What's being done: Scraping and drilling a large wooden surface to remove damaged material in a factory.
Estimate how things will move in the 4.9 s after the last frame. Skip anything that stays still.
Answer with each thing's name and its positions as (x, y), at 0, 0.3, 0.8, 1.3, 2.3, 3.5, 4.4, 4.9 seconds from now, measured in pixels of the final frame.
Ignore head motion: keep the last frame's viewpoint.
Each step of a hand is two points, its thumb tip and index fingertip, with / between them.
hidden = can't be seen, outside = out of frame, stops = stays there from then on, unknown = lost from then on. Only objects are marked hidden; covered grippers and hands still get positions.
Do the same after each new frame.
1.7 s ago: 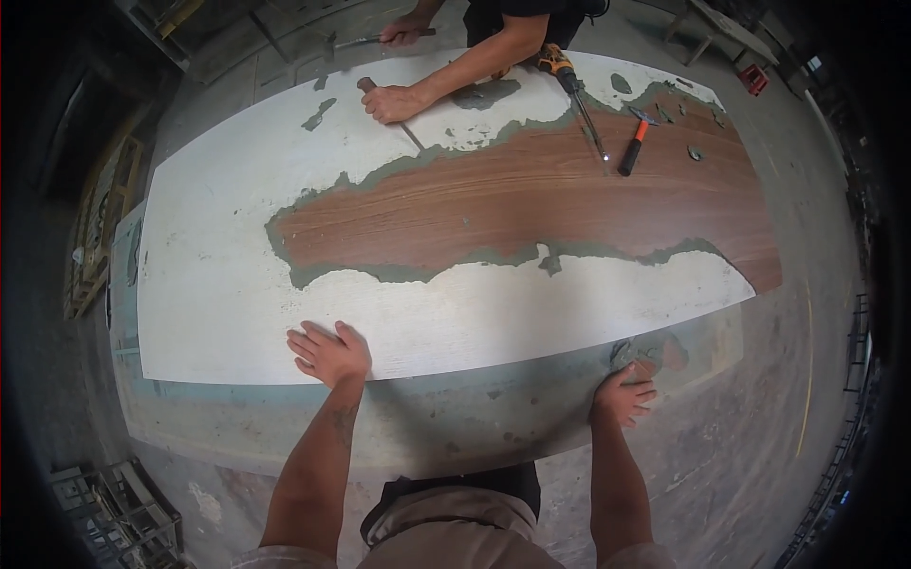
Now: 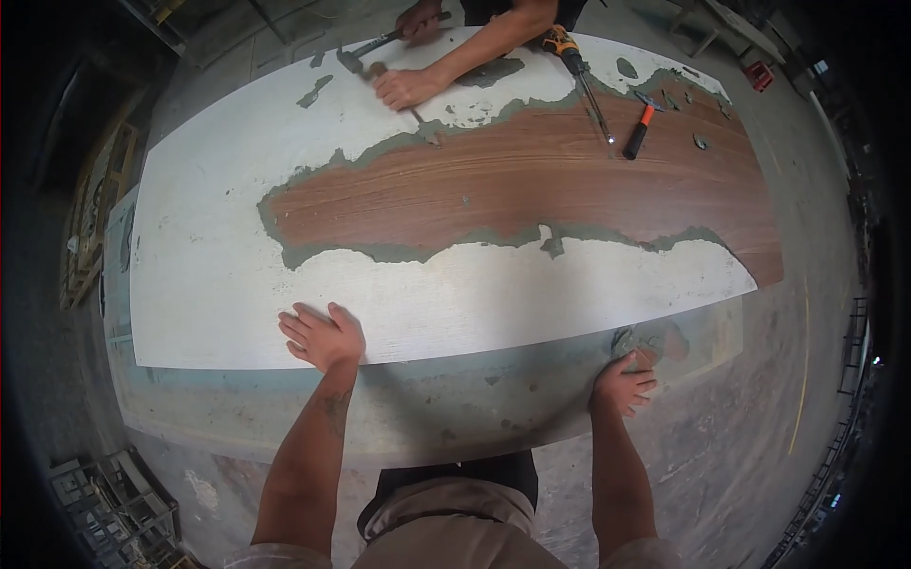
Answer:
orange and black handled scraper: (642, 125) (642, 125) (642, 125) (642, 125) (648, 155) (662, 308) (657, 305) (665, 303)

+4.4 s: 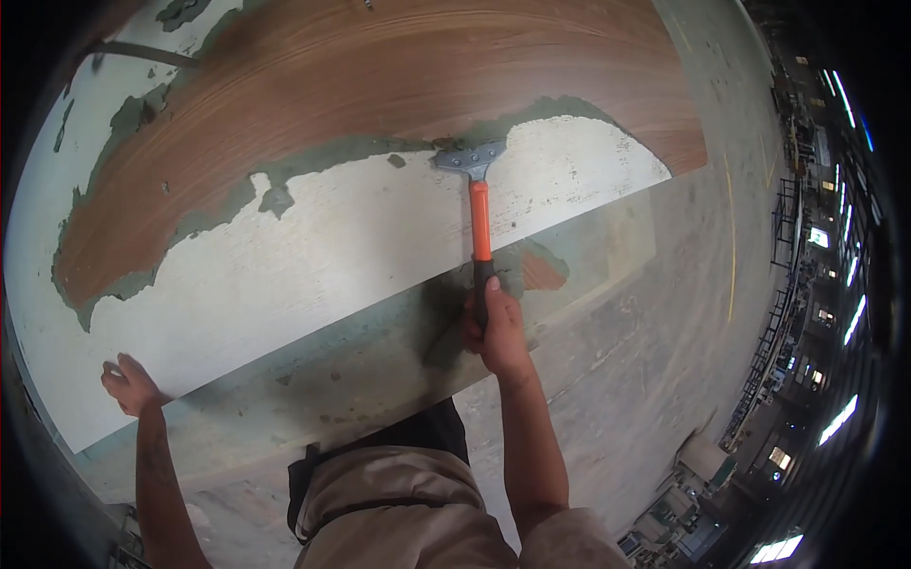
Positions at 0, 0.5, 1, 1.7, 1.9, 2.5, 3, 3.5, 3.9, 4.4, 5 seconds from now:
orange and black handled scraper: (481, 235) (494, 230) (491, 223) (511, 215) (502, 250) (503, 221) (478, 237) (482, 238) (498, 260) (489, 221) (493, 236)
left hand: (120, 356)/(107, 365) (120, 359)/(107, 368) (119, 366)/(110, 373) (121, 363)/(109, 371) (124, 364)/(110, 372) (121, 354)/(107, 363) (125, 350)/(106, 360) (123, 342)/(105, 355) (142, 304)/(120, 331) (145, 318)/(122, 344) (147, 312)/(122, 337)
right hand: (499, 277)/(472, 306) (511, 272)/(487, 309) (508, 271)/(485, 311) (534, 268)/(510, 312) (523, 296)/(501, 337) (519, 257)/(505, 306) (493, 259)/(480, 298) (474, 254)/(460, 296) (488, 271)/(475, 312) (486, 247)/(472, 295) (494, 245)/(477, 284)

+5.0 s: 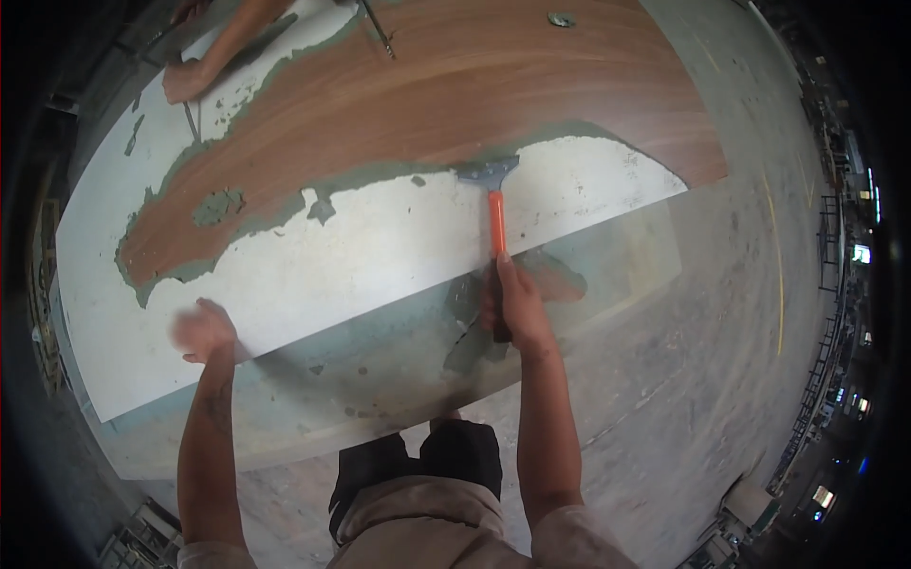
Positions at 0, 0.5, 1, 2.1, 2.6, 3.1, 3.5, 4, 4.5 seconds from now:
orange and black handled scraper: (497, 239) (469, 247) (453, 242) (467, 239) (467, 236) (459, 243) (332, 301) (326, 291) (332, 288)
left hand: (204, 300)/(176, 319) (205, 299)/(176, 316) (208, 304)/(178, 320) (219, 306)/(190, 311) (217, 312)/(189, 314) (221, 305)/(191, 310) (223, 305)/(190, 309) unknown
right hand: (508, 255)/(494, 292) (472, 257)/(460, 292) (452, 251)/(438, 288) (471, 243)/(460, 279) (471, 245)/(461, 283) (438, 277)/(434, 292) (339, 321)/(340, 344) (332, 306)/(333, 335) (338, 306)/(347, 337)

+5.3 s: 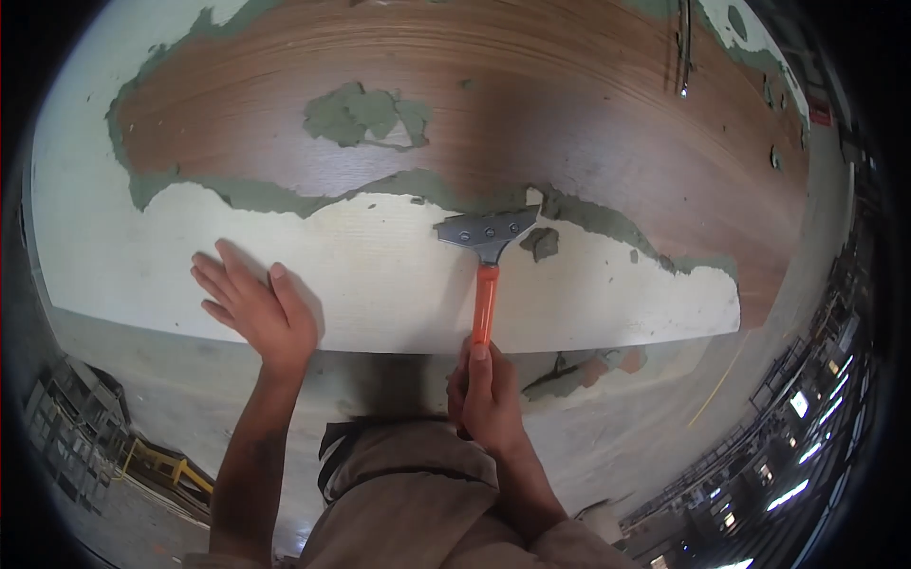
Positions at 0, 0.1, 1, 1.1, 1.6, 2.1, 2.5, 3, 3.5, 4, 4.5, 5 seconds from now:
orange and black handled scraper: (483, 313) (484, 313) (533, 299) (551, 290) (574, 269) (583, 264) (599, 252) (577, 264) (586, 260) (556, 279) (500, 292) (489, 296)
left hand: (274, 266)/(217, 246) (269, 268)/(214, 249) (209, 265)/(177, 245) (205, 261)/(168, 242) (213, 262)/(171, 240) (210, 263)/(171, 239) (213, 248)/(173, 230) (170, 275)/(142, 272) (150, 294)/(158, 308) (156, 290)/(163, 297) (160, 286)/(155, 298) (171, 278)/(162, 297)
right hand: (483, 340)/(465, 374) (485, 336)/(468, 372) (551, 347)/(544, 343) (571, 330)/(569, 332) (600, 301)/(600, 299) (619, 292)/(623, 290) (627, 298)/(631, 291) (613, 304)/(605, 271) (617, 311)/(613, 276) (583, 322)/(583, 292) (503, 350)/(514, 310) (507, 351)/(508, 314)

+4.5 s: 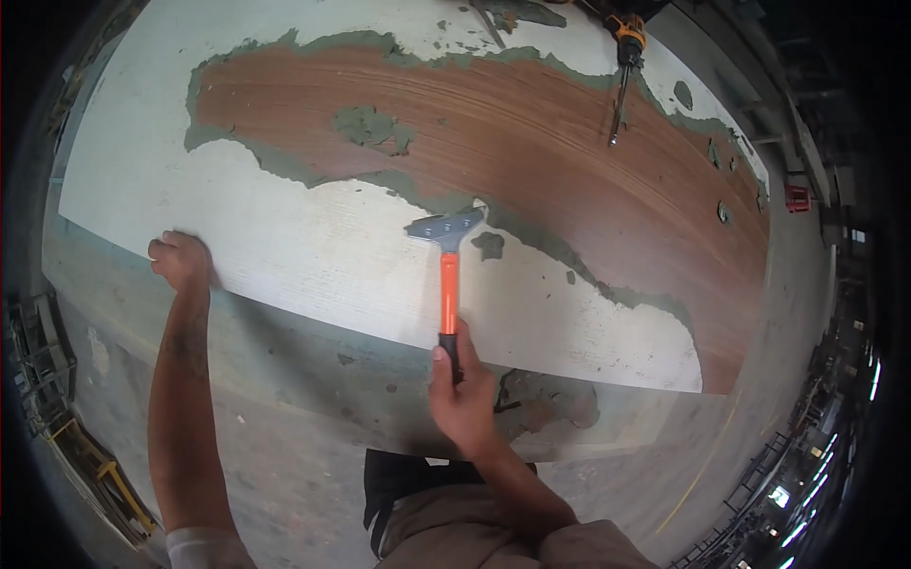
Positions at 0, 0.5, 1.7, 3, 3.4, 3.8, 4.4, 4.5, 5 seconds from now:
orange and black handled scraper: (448, 296) (439, 305) (428, 312) (448, 309) (418, 305) (386, 294) (384, 294) (381, 293) (358, 288)
left hand: (167, 230)/(156, 243) (180, 226)/(162, 244) (176, 223)/(159, 246) (176, 224)/(154, 252) (179, 222)/(159, 250) (183, 221)/(164, 246) (153, 220)/(133, 215) (137, 199)/(121, 197) (154, 172)/(132, 189)
right hand: (445, 351)/(460, 317) (448, 356)/(455, 328) (422, 354)/(424, 332) (452, 346)/(466, 355) (399, 345)/(410, 355) (375, 317)/(375, 344) (386, 351)/(362, 352) (376, 362)/(353, 359) (315, 332)/(304, 343)

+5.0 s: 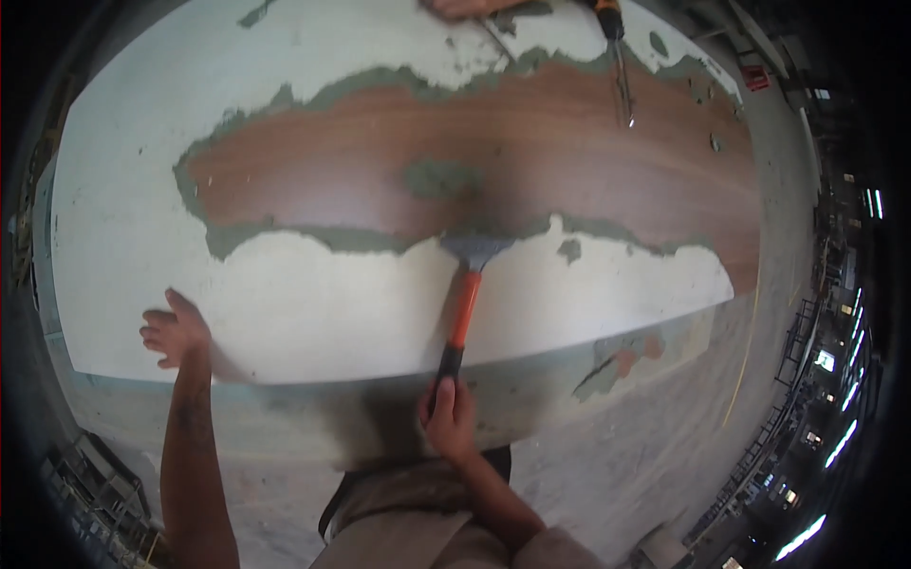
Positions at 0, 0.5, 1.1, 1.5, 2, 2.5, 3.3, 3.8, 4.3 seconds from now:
orange and black handled scraper: (461, 320) (471, 363) (472, 325) (466, 316) (482, 314) (490, 321) (432, 353) (427, 334) (413, 339)
right hand: (442, 375)/(430, 387) (473, 417)/(456, 422) (478, 373)/(456, 391) (470, 360)/(454, 392) (499, 355)/(482, 388) (515, 371)/(492, 383) (450, 400)/(437, 411) (440, 382)/(428, 402) (420, 379)/(414, 405)

